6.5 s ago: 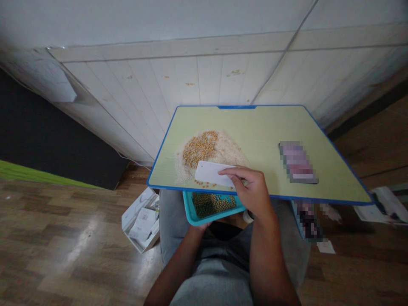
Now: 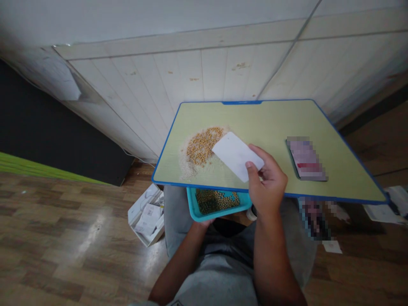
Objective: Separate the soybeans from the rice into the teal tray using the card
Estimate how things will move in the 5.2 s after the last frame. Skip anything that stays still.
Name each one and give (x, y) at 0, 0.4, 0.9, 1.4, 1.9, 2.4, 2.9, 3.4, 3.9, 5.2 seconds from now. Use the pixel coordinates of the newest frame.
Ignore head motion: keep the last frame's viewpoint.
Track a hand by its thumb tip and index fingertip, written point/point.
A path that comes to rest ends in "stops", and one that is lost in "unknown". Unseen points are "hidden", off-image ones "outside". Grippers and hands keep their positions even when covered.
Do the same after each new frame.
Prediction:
white card: (237, 156) (231, 158) (233, 126) (206, 122) (203, 132) (217, 144) (209, 125) (205, 129) (210, 124) (213, 151)
pile of yellow soybeans: (202, 146) (202, 146) (202, 146) (202, 146) (203, 148) (203, 149) (206, 150) (205, 152) (205, 153) (205, 160)
left hand: (203, 185)/(215, 178) (205, 187)/(216, 180) (202, 190)/(211, 184) (202, 191)/(210, 183) (202, 190)/(212, 183) (202, 190)/(209, 184) (202, 192)/(209, 185) (203, 192)/(209, 184) (203, 192)/(210, 185) (203, 190)/(212, 182)
right hand: (248, 162)/(247, 148) (244, 163)/(236, 151) (240, 127)/(233, 116) (216, 119)/(207, 117) (212, 128)/(205, 129) (224, 137)/(218, 139) (214, 121)/(211, 122) (212, 126)/(208, 125) (215, 124)/(212, 123) (223, 145)/(218, 147)

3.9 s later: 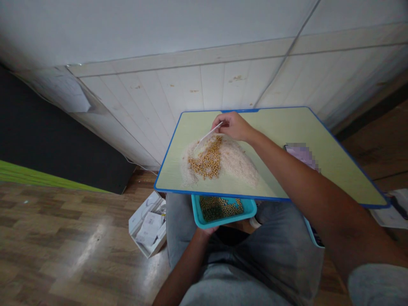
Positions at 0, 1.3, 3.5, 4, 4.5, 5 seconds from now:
white card: (210, 133) (213, 158) (221, 156) (222, 159) (214, 161) (213, 152)
pile of yellow soybeans: (207, 161) (207, 168) (209, 170) (209, 172) (209, 175) (206, 172)
right hand: (215, 133)/(213, 131) (223, 153)/(219, 155) (232, 156)/(222, 154) (233, 158)/(225, 153) (224, 160)/(216, 153) (222, 152)/(215, 145)

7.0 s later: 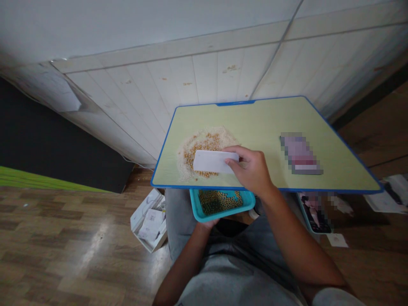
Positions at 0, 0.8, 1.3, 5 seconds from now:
white card: (215, 162) (214, 160) (211, 168) (225, 158)
right hand: (226, 159)/(218, 153) (225, 158)/(216, 152) (221, 166)/(212, 162) (235, 159)/(227, 152)

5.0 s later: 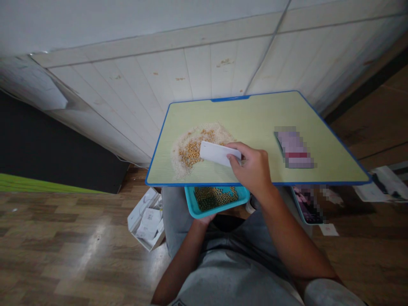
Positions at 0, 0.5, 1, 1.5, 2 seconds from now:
white card: (220, 154) (220, 155) (227, 147) (220, 157) (209, 170)
right hand: (230, 155)/(222, 148) (231, 156)/(223, 149) (238, 151)/(231, 144) (230, 157)/(221, 152) (220, 167)/(210, 165)

